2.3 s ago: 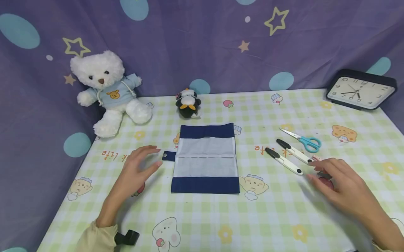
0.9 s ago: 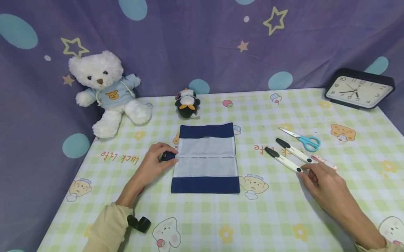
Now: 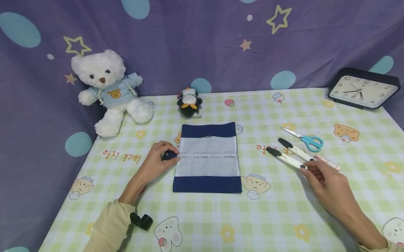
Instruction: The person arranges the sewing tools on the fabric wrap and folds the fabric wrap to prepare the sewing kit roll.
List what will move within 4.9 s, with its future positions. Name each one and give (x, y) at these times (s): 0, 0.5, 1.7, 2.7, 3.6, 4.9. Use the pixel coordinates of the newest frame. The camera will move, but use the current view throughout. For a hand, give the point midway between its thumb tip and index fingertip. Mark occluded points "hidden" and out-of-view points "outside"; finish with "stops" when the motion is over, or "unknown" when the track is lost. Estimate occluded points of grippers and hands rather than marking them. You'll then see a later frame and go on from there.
white thread snips with black cap: (286, 158) (286, 156) (279, 149) (257, 143) (238, 141) (218, 139)
right hand: (298, 167) (300, 162) (294, 145) (270, 136) (248, 133) (224, 126)

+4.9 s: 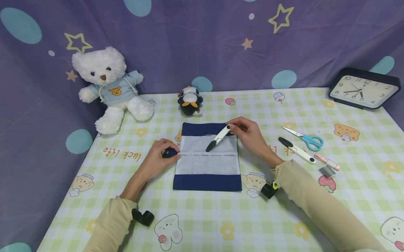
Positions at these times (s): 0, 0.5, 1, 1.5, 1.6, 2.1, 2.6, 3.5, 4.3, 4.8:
white thread snips with black cap: (218, 138) (215, 137) (211, 137) (210, 139) (210, 140) (208, 142) (206, 146) (205, 152) (204, 156) (204, 157)
right hand: (224, 125) (217, 123) (213, 123) (210, 123) (210, 124) (207, 126) (204, 130) (201, 135) (200, 139) (200, 142)

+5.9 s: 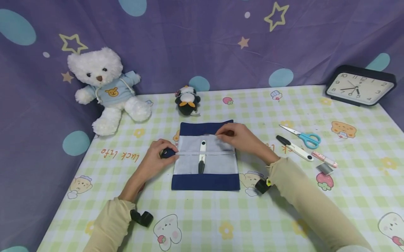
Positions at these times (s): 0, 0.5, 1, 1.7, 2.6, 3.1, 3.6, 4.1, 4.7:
right hand: (212, 137) (238, 136) (261, 136) (297, 142) (308, 156) (306, 160) (307, 158) (306, 152) (306, 145)

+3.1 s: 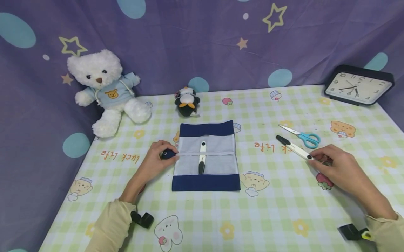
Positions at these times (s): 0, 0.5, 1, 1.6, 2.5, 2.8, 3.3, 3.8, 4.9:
white thread snips with black cap: (294, 148) (294, 147) (292, 144) (291, 141) (287, 139) (282, 139) (269, 137) (252, 135) (210, 134)
right hand: (305, 159) (307, 157) (306, 151) (305, 145) (301, 137) (295, 135) (281, 132) (263, 128) (217, 124)

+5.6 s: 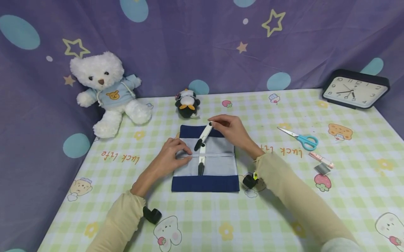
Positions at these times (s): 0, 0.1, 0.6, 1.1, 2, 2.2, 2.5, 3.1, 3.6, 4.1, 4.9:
white thread snips with black cap: (204, 136) (203, 136) (201, 137) (200, 137) (199, 137) (199, 139) (198, 140) (197, 144) (196, 144) (196, 147) (195, 151)
right hand: (206, 122) (205, 122) (202, 122) (201, 122) (198, 121) (198, 124) (196, 126) (195, 129) (193, 131) (192, 132) (192, 137)

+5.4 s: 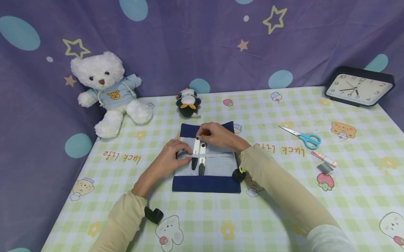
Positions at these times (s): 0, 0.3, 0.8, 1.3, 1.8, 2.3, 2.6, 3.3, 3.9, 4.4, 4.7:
left hand: (187, 156) (187, 157) (187, 157) (187, 157) (185, 158) (177, 156) (175, 157) stops
right hand: (193, 138) (192, 140) (192, 141) (191, 142) (195, 135) (220, 128) (245, 125) (304, 126) (312, 137) stops

